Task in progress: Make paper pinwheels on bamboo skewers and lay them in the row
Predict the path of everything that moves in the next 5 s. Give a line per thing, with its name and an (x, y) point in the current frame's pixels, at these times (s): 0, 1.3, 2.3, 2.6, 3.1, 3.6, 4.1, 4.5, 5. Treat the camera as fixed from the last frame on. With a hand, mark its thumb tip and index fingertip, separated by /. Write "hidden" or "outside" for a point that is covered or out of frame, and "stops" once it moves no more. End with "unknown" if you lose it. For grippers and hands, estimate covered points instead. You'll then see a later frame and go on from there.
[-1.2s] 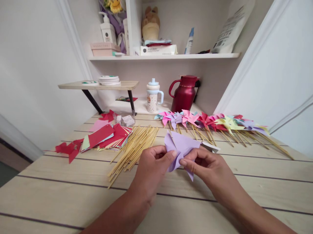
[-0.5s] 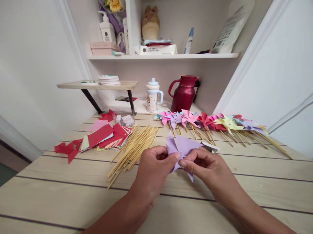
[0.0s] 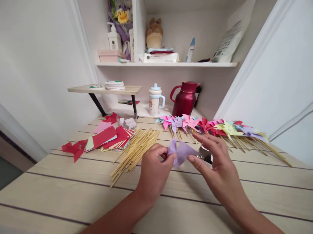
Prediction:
lavender pinwheel paper: (180, 152) (188, 143) (184, 137) (180, 145) (180, 145) (181, 146) (183, 145) (180, 147) (178, 144)
left hand: (172, 154)/(173, 161) (165, 138)/(161, 132) (171, 137)/(174, 135) (175, 141)/(174, 135) (177, 145)/(176, 139) (178, 148)/(178, 141) (180, 150)/(179, 142) (180, 147)/(179, 143) (176, 142)/(179, 140)
right hand: (191, 154)/(194, 136) (188, 140)/(183, 141) (186, 136)/(180, 135) (181, 142)/(175, 143) (179, 142)/(175, 144) (179, 143)/(174, 144) (179, 142)/(176, 144) (178, 144)/(176, 147) (178, 144)/(176, 147)

